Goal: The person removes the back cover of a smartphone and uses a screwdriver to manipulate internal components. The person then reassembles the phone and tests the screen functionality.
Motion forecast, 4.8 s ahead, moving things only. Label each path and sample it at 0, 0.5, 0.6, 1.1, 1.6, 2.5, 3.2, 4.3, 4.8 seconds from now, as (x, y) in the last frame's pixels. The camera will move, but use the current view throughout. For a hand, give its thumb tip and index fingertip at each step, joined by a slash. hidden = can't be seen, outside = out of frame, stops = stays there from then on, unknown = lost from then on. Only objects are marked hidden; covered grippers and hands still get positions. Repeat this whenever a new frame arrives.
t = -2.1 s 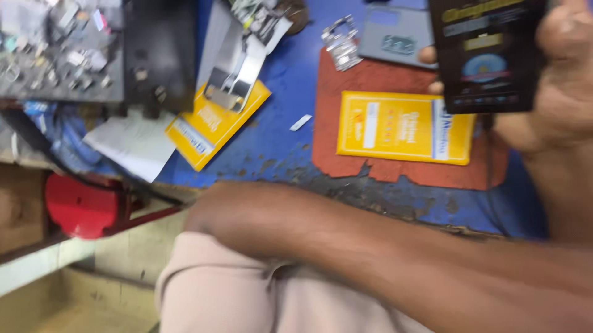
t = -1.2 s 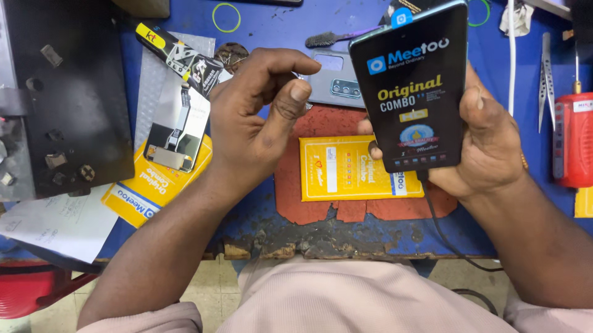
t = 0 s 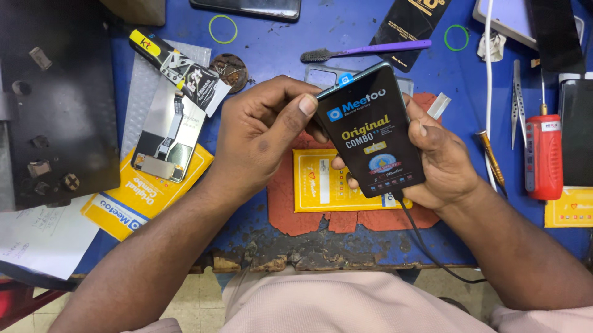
smartphone with open back: (371, 131) (372, 130) (372, 130) (370, 129) (368, 127) (368, 127) (366, 129) (354, 137) (351, 142)
left hand: (309, 101)/(325, 103) (308, 101)/(325, 103) (307, 102)/(324, 103) (307, 106)/(323, 101) (309, 106)/(315, 90) (314, 109)/(306, 86) (323, 112)/(321, 77) (338, 133)/(316, 67) (338, 132)/(315, 72)
right hand: (421, 124)/(359, 94) (420, 124)/(362, 96) (419, 124)/(366, 99) (419, 125)/(365, 104) (414, 130)/(378, 107) (416, 130)/(380, 109) (400, 144)/(381, 117) (377, 161)/(364, 127) (374, 165)/(359, 126)

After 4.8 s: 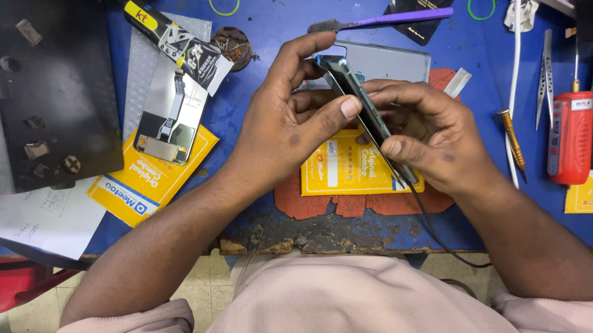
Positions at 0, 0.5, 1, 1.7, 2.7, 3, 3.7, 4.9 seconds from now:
smartphone with open back: (366, 118) (377, 110) (381, 114) (359, 97) (388, 108) (393, 121) (369, 163) (368, 157)
gold precision screwdriver: (513, 142) (513, 142) (513, 142) (513, 142) (513, 142) (513, 142) (513, 142) (493, 114)
left hand: (353, 107)/(329, 37) (339, 96)/(333, 40) (338, 99)/(337, 72) (325, 88)/(321, 60) (343, 112)/(340, 80) (345, 127)/(339, 104) (334, 195)/(348, 154) (329, 185)/(330, 162)
right hand: (391, 145)/(376, 101) (410, 131)/(395, 95) (434, 115)/(386, 87) (412, 134)/(376, 99) (420, 137)/(407, 105) (419, 138)/(408, 109) (389, 210)/(392, 170) (491, 124)/(498, 99)

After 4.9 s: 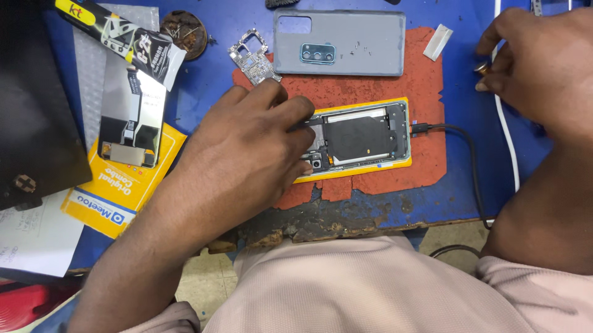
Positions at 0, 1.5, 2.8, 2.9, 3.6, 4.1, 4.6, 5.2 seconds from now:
smartphone with open back: (341, 139) (331, 128) (331, 141) (330, 141) (330, 143) (342, 139) (349, 132) (347, 131)
gold precision screwdriver: (485, 68) hidden (319, 105) (319, 106) (319, 113) (428, 19) (418, 21) (425, 22)
left hand: (301, 174)/(300, 150) (281, 173)/(300, 131) (286, 175)/(301, 135) (286, 176)/(300, 133) (285, 174)/(303, 134) (290, 176)/(301, 145) (298, 167)/(306, 150) (297, 168)/(306, 147)
right hand: (484, 80)/(490, 49) (348, 113)/(354, 97) (316, 120)/(329, 87) (327, 126)/(327, 95) (317, 125)/(323, 95) (417, 34)/outside (413, 34)/(441, 3) (417, 43)/outside

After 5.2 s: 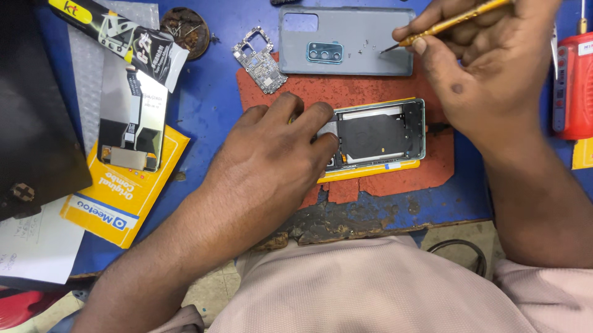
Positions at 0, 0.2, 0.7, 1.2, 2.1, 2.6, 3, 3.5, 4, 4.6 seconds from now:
smartphone with open back: (361, 136) (359, 138) (353, 147) (355, 145) (355, 133) (352, 135) (349, 135) (349, 134) (349, 132) (359, 141)
gold precision screwdriver: (451, 23) (458, 32) (390, 101) (388, 102) hidden hidden (353, 156) (349, 157) (346, 154) (447, 16)
right hand: (435, 43)/outside (435, 53)/outside (378, 120)/(402, 74) (380, 121)/(399, 79) (364, 162)/(364, 146) (364, 171)/(364, 168) (353, 165)/(374, 151) (356, 174)/(369, 158) (353, 173)/(364, 153) (440, 33)/outside

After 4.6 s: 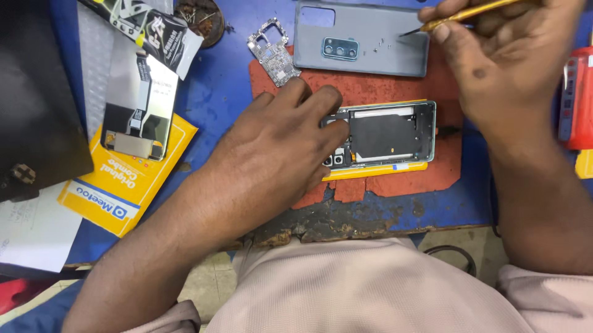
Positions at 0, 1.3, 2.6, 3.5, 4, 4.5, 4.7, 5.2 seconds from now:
smartphone with open back: (372, 135) (354, 135) (368, 139) (368, 135) (366, 137) (366, 137) (367, 135) (372, 134)
gold precision screwdriver: (465, 14) (393, 130) (360, 172) (355, 184) (354, 177) (351, 180) (352, 172) (478, 62)
left hand: (322, 157)/(332, 136) (318, 156)/(329, 136) (312, 163)/(325, 137) (307, 178)/(327, 136) (305, 177)/(325, 136) (307, 175)/(329, 135) (306, 174)/(330, 132) (309, 157)/(331, 132)
right hand: (456, 31)/outside (377, 146)/(405, 113) (359, 187)/(380, 177) (359, 192)/(369, 184) (359, 191)/(363, 180) (355, 193)/(354, 183) (351, 190)/(357, 177) (432, 87)/(470, 52)

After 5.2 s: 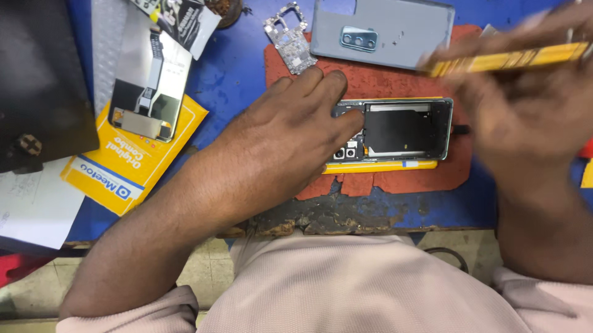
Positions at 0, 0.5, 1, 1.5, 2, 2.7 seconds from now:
smartphone with open back: (387, 130) (395, 133) (392, 138) (391, 137) (392, 138) (365, 142)
gold precision screwdriver: (505, 60) (468, 8) (484, 65) (475, 81) (454, 98) (380, 116)
left hand: (321, 151)/(346, 126) (323, 166)/(353, 126) (367, 123)/(362, 88) (364, 116)/(358, 95) (359, 110)/(351, 95) (330, 144)/(319, 113)
right hand: (453, 84)/(497, 50) (462, 34)/outside (452, 75)/(524, 37) (441, 89)/(509, 61) (417, 96)/(478, 71) (364, 114)/(392, 101)

